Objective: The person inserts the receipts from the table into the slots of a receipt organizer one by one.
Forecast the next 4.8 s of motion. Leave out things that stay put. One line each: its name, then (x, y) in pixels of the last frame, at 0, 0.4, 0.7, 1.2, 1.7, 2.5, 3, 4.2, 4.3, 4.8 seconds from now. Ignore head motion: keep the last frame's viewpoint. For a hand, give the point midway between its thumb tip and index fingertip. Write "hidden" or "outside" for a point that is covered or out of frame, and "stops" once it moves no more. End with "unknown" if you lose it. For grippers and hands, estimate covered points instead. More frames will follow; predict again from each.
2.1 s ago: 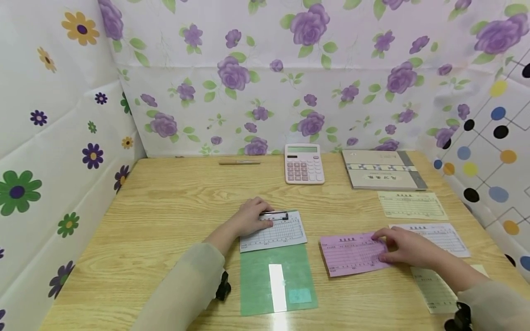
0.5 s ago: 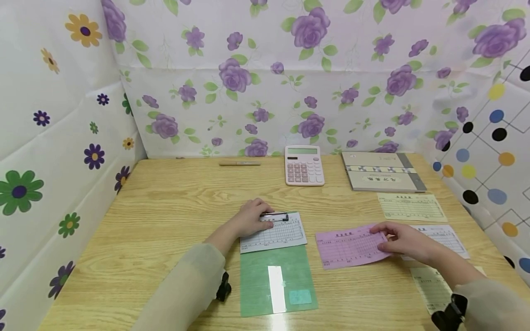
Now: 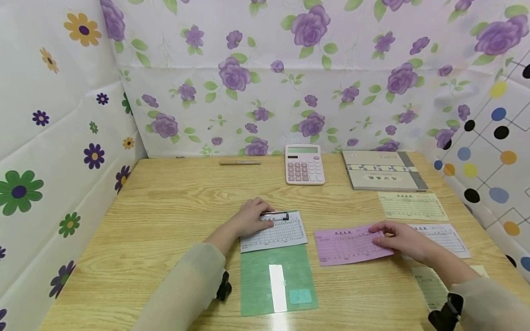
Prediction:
pink receipt: (353, 245) (356, 240) (355, 233) (332, 232) (299, 244) (279, 249) (274, 245) (271, 236) stops
right hand: (365, 233) (369, 226) (368, 219) (346, 216) (311, 225) (290, 230) (289, 228) (287, 223) (287, 223) (285, 220)

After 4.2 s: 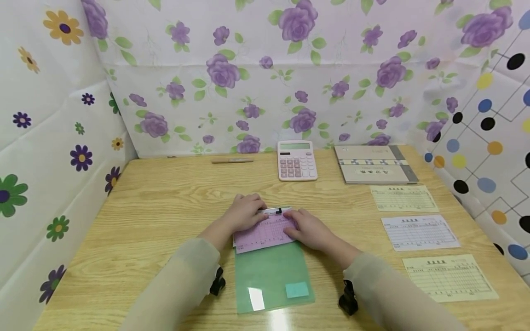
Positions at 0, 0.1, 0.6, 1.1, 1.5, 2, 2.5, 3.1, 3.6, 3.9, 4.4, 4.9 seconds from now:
small yellow receipt: (404, 199) (404, 199) (404, 199) (404, 199) (404, 199) (404, 199) (404, 199) (404, 199) (404, 199) (404, 199) (402, 198) (387, 199)
right hand: (281, 220) (280, 220) (278, 217) (278, 217) (280, 219) (289, 222) (312, 214) (351, 204) (377, 199) (391, 195) (401, 200) (391, 199)

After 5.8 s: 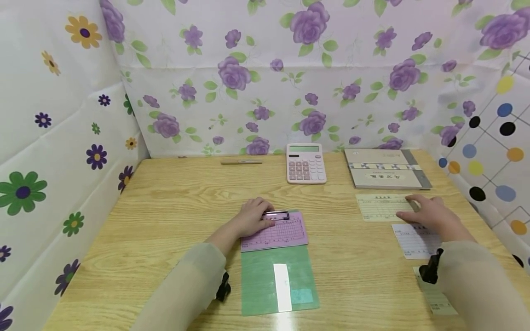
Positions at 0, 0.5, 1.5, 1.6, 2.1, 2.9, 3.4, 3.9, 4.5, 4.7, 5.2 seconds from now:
small yellow receipt: (388, 208) (388, 207) (373, 204) (372, 204) (373, 204) (355, 196) (330, 207) (300, 237) (282, 248) (279, 249) (276, 246)
right hand: (396, 204) (394, 204) (383, 202) (383, 202) (381, 197) (363, 191) (340, 199) (312, 221) (294, 233) stops

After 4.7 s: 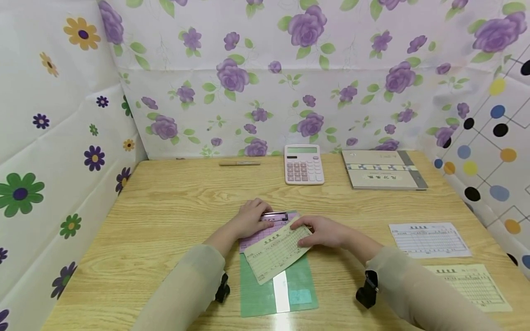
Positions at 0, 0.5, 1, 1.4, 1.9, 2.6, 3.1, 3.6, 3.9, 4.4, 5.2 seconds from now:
small yellow receipt: (278, 249) (275, 246) (275, 246) (274, 245) (273, 242) (271, 234) stops
right hand: (290, 234) (288, 234) (287, 234) (287, 234) (285, 232) (283, 224) (282, 223) (282, 222) (282, 223) (287, 224) (315, 222)

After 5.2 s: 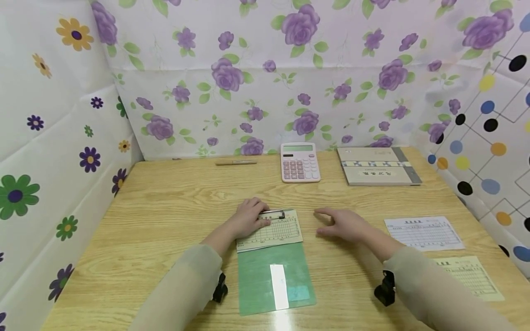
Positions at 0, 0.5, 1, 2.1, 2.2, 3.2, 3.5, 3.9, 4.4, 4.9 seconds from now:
white receipt: (424, 234) (424, 234) (424, 234) (423, 233) (424, 232) (413, 232) (408, 227) (386, 222) (345, 208) (306, 234)
right hand: (311, 219) (350, 215) (396, 215) (426, 227) (428, 228) (423, 222) (415, 217) (395, 211) (359, 196) (318, 213)

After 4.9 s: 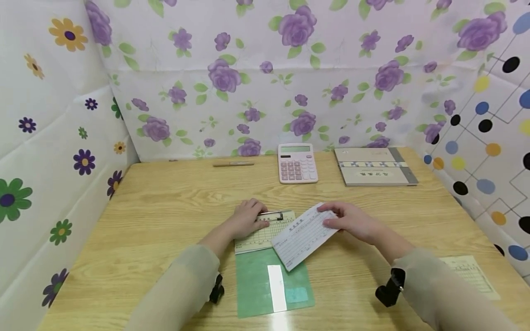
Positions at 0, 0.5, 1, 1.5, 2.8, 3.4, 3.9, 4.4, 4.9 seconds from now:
white receipt: (306, 236) (280, 250) (271, 252) (270, 250) (267, 242) (266, 236) stops
right hand: (316, 214) (290, 225) (283, 229) (284, 230) (282, 226) (280, 223) stops

